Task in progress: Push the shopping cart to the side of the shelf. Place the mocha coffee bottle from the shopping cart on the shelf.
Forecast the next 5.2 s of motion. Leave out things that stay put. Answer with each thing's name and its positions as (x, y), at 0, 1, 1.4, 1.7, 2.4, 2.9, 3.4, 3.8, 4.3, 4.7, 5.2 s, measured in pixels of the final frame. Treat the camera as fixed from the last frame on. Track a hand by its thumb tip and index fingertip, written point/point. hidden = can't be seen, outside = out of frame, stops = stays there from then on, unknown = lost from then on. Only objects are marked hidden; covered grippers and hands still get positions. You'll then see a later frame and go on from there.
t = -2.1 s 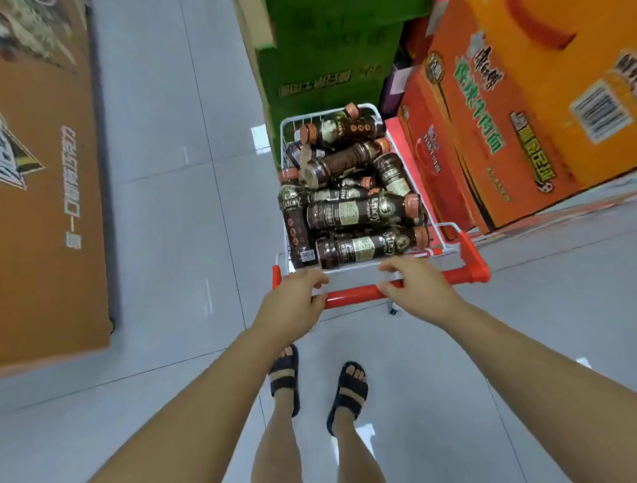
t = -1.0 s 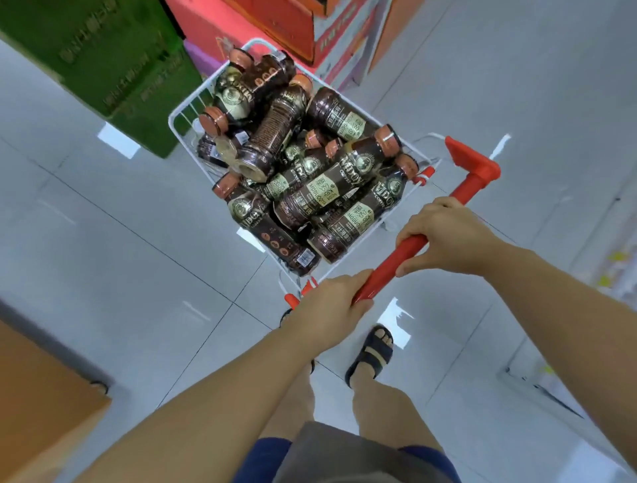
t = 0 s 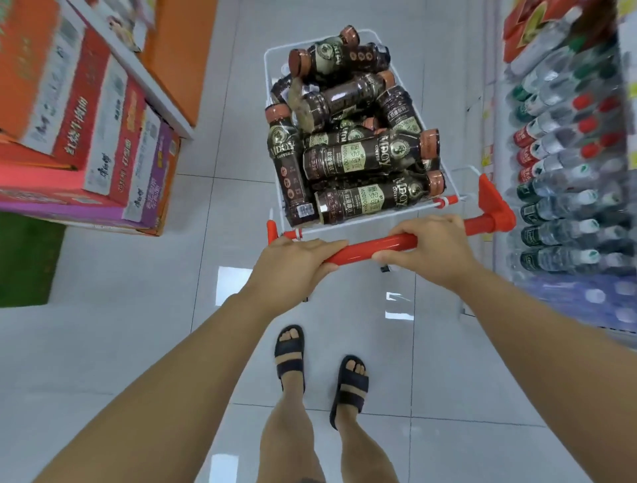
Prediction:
white wire shopping cart with red handle: (363, 159) outside outside outside outside outside outside stops
dark mocha coffee bottle: (366, 156) (366, 156) (366, 156) (366, 156) (366, 156) (366, 156) (366, 156) outside outside outside outside
dark mocha coffee bottle: (376, 198) (376, 198) (376, 198) (376, 198) (376, 198) (376, 198) (376, 198) outside outside outside outside
left hand: (341, 258)/(351, 235) (436, 18)/(441, 13) outside outside outside outside outside outside outside outside outside
right hand: (370, 252)/(386, 240) (468, 19)/(483, 28) outside outside outside outside outside outside outside outside outside

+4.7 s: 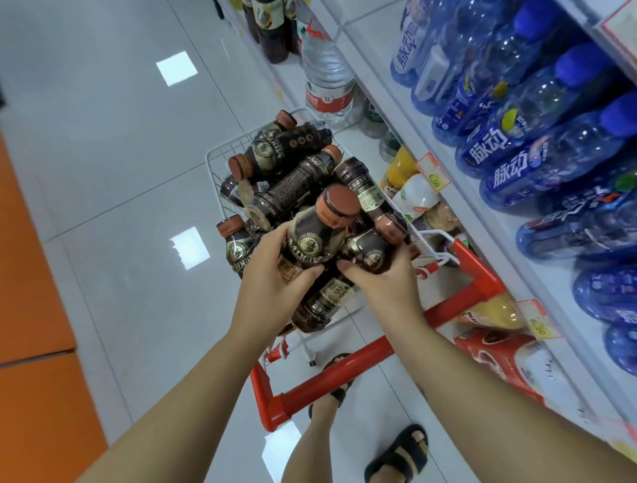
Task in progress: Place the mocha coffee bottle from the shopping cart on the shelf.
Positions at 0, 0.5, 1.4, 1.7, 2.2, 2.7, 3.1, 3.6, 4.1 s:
dark mocha coffee bottle: (312, 239) (380, 214) hidden hidden hidden hidden hidden hidden hidden
dark mocha coffee bottle: (348, 274) (447, 244) hidden hidden hidden hidden hidden hidden hidden
left hand: (322, 263)/(307, 215) (472, 288)/(431, 193) unknown
right hand: (337, 261)/(376, 229) (469, 259)/(531, 213) unknown

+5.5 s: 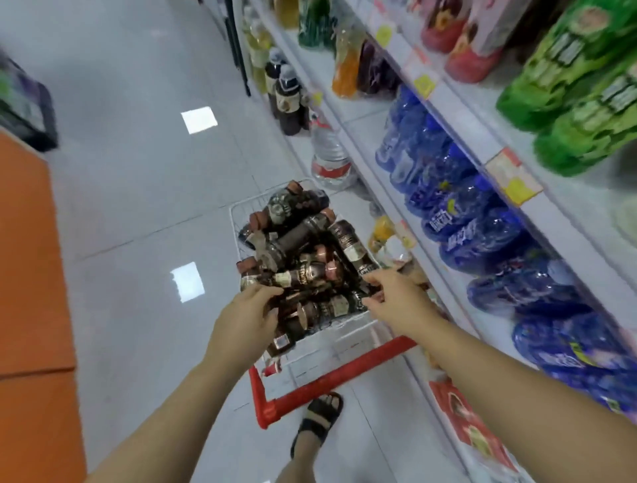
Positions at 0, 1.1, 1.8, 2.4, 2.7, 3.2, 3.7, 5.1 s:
left hand: (276, 305)/(283, 285) (355, 282)/(340, 231) unknown
right hand: (362, 298)/(361, 276) (418, 290)/(427, 262) unknown

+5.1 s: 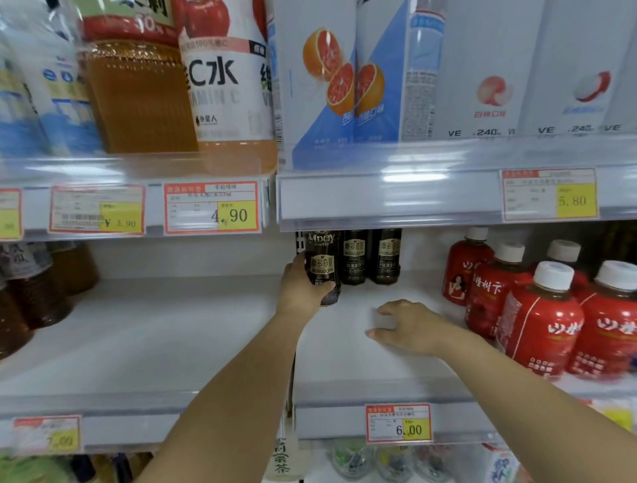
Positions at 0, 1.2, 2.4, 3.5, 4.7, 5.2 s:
dark mocha coffee bottle: outside outside outside outside (235, 318) (239, 302)
dark mocha coffee bottle: hidden outside outside outside (351, 331) (362, 324)
left hand: (332, 285)/(314, 256) outside outside outside (230, 333)/(246, 340) (253, 323)/(263, 323)
right hand: (365, 328)/(377, 303) outside outside (76, 477)/(48, 413) (334, 310)/(372, 284) (354, 315)/(372, 302)

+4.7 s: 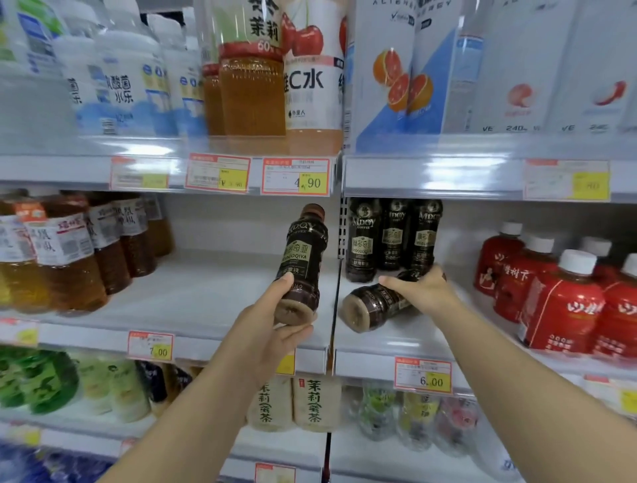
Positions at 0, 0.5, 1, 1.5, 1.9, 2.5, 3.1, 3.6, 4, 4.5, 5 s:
dark mocha coffee bottle: (301, 264) (305, 254) (318, 264) (405, 270) (446, 262) (431, 259) (429, 255) (437, 236) stops
dark mocha coffee bottle: (386, 301) (397, 293) (397, 246) (396, 242) stops
left hand: (294, 277)/(303, 289) (311, 274)/(317, 278) (323, 285)/(333, 289) (408, 306)/(400, 274) (382, 300)/(375, 273) (407, 301)/(403, 254) (388, 286)/(385, 259) (158, 380)/(175, 365) outside outside outside
right hand: (373, 280)/(408, 266) (390, 285)/(406, 278) (383, 250)/(413, 222) (378, 266)/(385, 254) (423, 263)/(443, 244) (418, 271)/(436, 247) (416, 269)/(439, 244) (200, 360)/(196, 359) outside outside outside

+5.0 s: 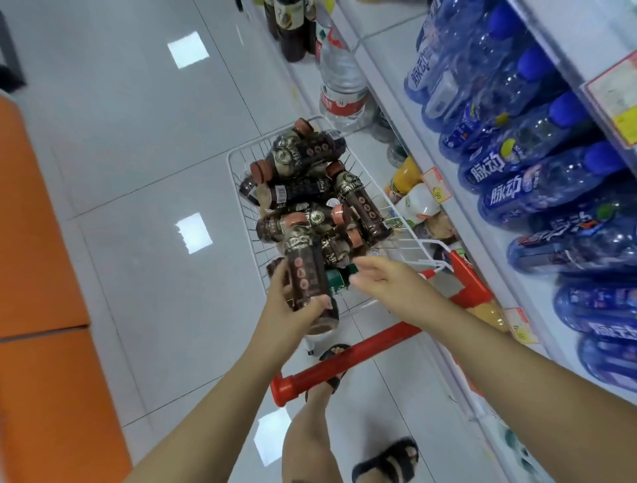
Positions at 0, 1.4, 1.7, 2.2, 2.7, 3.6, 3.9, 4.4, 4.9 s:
dark mocha coffee bottle: (308, 279) (503, 239) hidden hidden hidden hidden hidden hidden hidden
left hand: (330, 297)/(296, 253) (386, 173)/(366, 125) unknown
right hand: (346, 275)/(348, 257) (487, 239)/(531, 199) unknown

